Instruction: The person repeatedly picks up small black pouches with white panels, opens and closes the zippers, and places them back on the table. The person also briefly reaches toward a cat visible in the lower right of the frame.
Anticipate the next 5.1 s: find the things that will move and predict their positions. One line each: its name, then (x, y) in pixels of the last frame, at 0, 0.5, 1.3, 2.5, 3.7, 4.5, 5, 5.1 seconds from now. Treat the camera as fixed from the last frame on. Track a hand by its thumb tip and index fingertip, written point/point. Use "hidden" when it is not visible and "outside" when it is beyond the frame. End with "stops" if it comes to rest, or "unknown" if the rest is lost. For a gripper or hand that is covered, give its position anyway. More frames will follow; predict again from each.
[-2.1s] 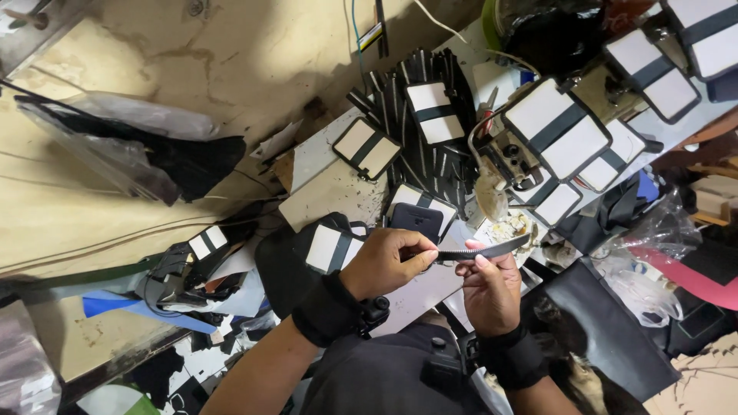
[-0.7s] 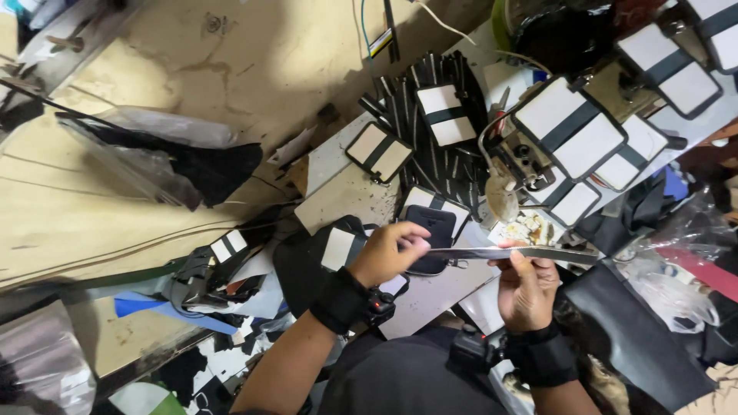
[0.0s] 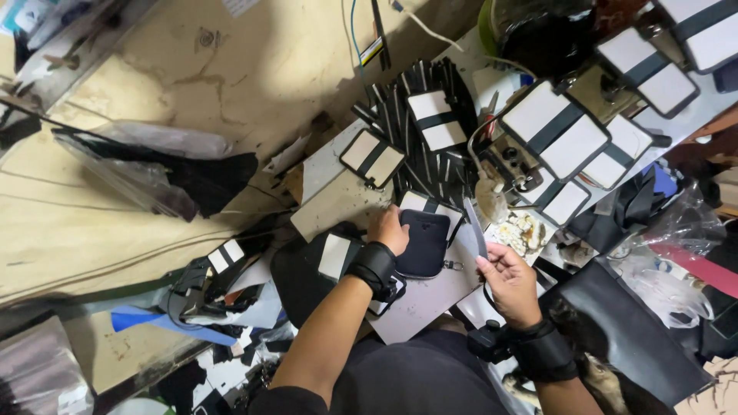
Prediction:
black zipper strip: (476, 234) (471, 248) (478, 262) (472, 269) (464, 258) (479, 241) (491, 248) (493, 248)
black zip pouch with embossed logo: (422, 243) (428, 248) (477, 298) (488, 301) (498, 295) (454, 276) (457, 263) (456, 262)
left hand: (408, 224)/(399, 214) (416, 223)/(408, 219) (438, 274)/(434, 271) (447, 290)/(451, 278) (458, 280)/(463, 272) (436, 254)/(436, 255) (445, 245)/(448, 249) (446, 246)/(447, 250)
right hand: (478, 259)/(483, 243) (485, 264)/(483, 258) (499, 273)/(496, 272) (496, 278)/(491, 277) (481, 273)/(478, 265) (486, 265)/(486, 250) (494, 276)/(501, 266) (494, 278)/(501, 270)

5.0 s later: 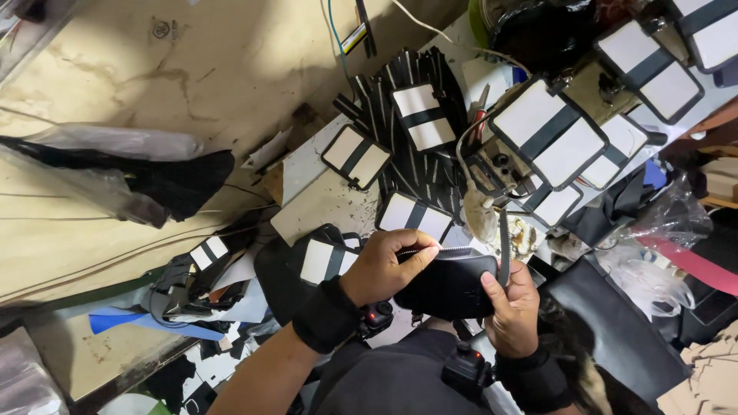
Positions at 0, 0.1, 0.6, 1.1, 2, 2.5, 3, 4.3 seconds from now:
black zipper strip: (484, 249) (486, 250) (480, 252) (459, 249) (463, 268) (468, 253) (466, 252) (447, 274)
black zip pouch with embossed logo: (447, 286) (447, 287) (442, 290) (430, 299) (448, 312) (452, 302) (448, 299) (422, 338)
left hand: (436, 250)/(439, 254) (437, 252)/(438, 256) (431, 261)/(434, 260) (421, 283)/(431, 260) (457, 270)/(460, 263) (459, 261)/(462, 244) (454, 260)/(460, 247) (434, 291)/(431, 289)
right hand: (487, 276)/(494, 266) (487, 278)/(494, 269) (481, 282)/(487, 272) (459, 284)/(462, 277) (466, 276)/(460, 265) (472, 263)/(464, 255) (469, 263)/(463, 253) (463, 277)/(458, 281)

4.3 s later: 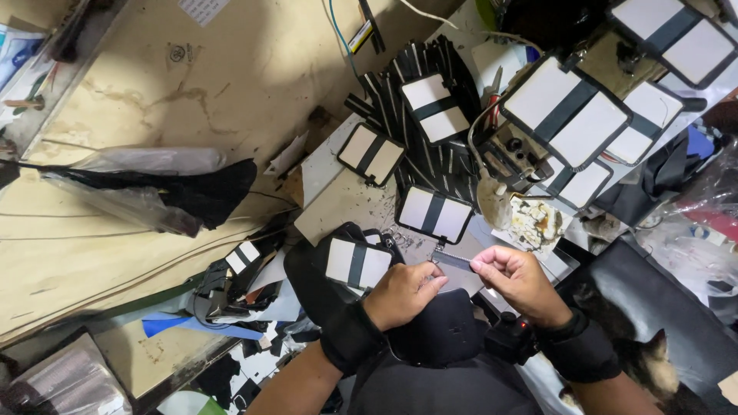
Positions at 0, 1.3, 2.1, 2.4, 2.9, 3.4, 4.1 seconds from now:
black zipper strip: (459, 263) (446, 275) (477, 250) (476, 249) (471, 248) stops
left hand: (445, 280)/(442, 279) (423, 294)/(438, 297) (414, 293)/(433, 303) stops
right hand: (474, 265)/(470, 270) (460, 281)/(456, 284) (477, 255)/(475, 255) (476, 253)/(476, 256) (476, 254)/(476, 253) (475, 260)/(479, 257) (476, 255)/(478, 262)

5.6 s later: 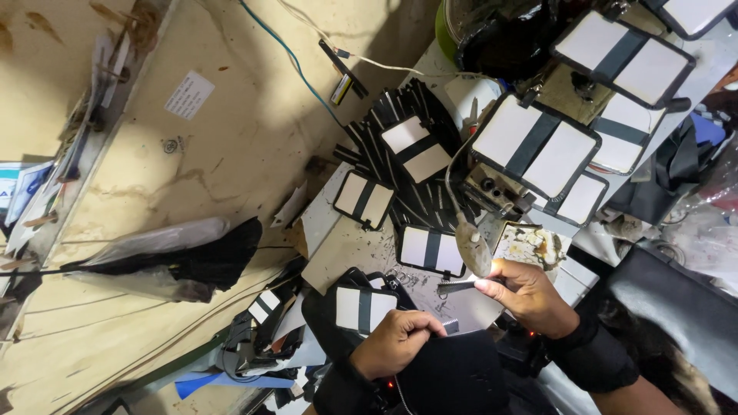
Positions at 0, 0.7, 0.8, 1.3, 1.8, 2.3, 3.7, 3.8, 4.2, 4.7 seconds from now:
black zipper strip: (468, 285) (459, 321) (457, 322) (461, 328) (474, 337) (459, 367) (466, 345) (462, 341) (459, 318) (452, 330)
black zip pouch with embossed logo: (450, 371) (449, 379) (449, 379) (450, 383) (443, 359) (434, 358) (452, 385) (451, 388) (446, 383) (445, 381)
left hand: (428, 331)/(446, 337) (435, 342)/(449, 344) (437, 359)/(448, 346) (445, 373)/(444, 338) (434, 372)/(438, 366) (430, 377)/(429, 359) (437, 374)/(441, 358) (437, 375)/(446, 366) (437, 356)/(450, 343) (441, 348)/(451, 342)
right hand: (478, 285)/(485, 291) (474, 325)/(466, 327) (474, 328)/(466, 329) (480, 338)/(477, 341) (496, 350)/(484, 337) (491, 375)/(472, 359) (481, 351)/(479, 352) (481, 346)/(480, 348) (476, 322)/(472, 326) (462, 329)/(461, 333)

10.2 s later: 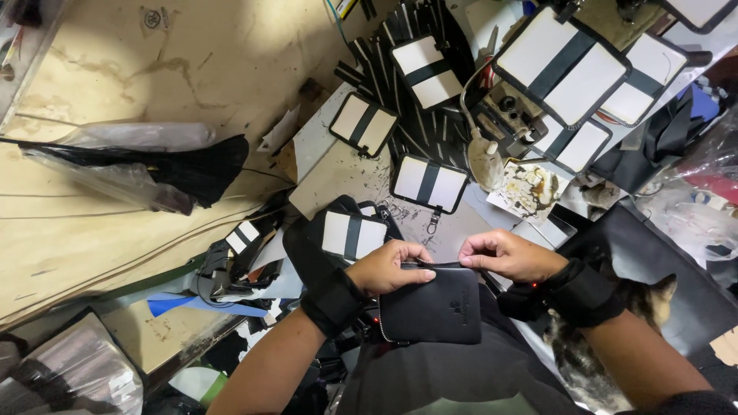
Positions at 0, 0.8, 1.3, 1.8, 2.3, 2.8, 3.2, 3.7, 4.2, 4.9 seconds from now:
black zipper strip: (445, 265) (450, 265) (451, 265) (455, 267) (450, 266) (432, 261) (413, 201) (430, 181) (420, 189) (443, 196)
black zip pouch with embossed logo: (430, 305) (430, 305) (431, 304) (432, 306) (431, 304) (431, 296) (415, 254) (422, 261) (426, 263) (433, 258)
left hand: (434, 274)/(436, 269) (433, 274)/(435, 271) (433, 276)/(434, 272) (434, 280)/(437, 274) (434, 278)/(438, 272) (433, 274)/(433, 253) (400, 236)/(392, 235) (397, 239)/(407, 237) (416, 231)/(414, 234) (411, 245)/(400, 251)
right hand: (459, 262)/(463, 272) (467, 261)/(473, 273) (468, 261)/(475, 275) (469, 276)/(475, 279) (460, 273)/(464, 278) (436, 266)/(440, 265) (451, 239)/(456, 223) (452, 235)/(447, 241) (444, 250)/(443, 245) (459, 233)/(454, 235)

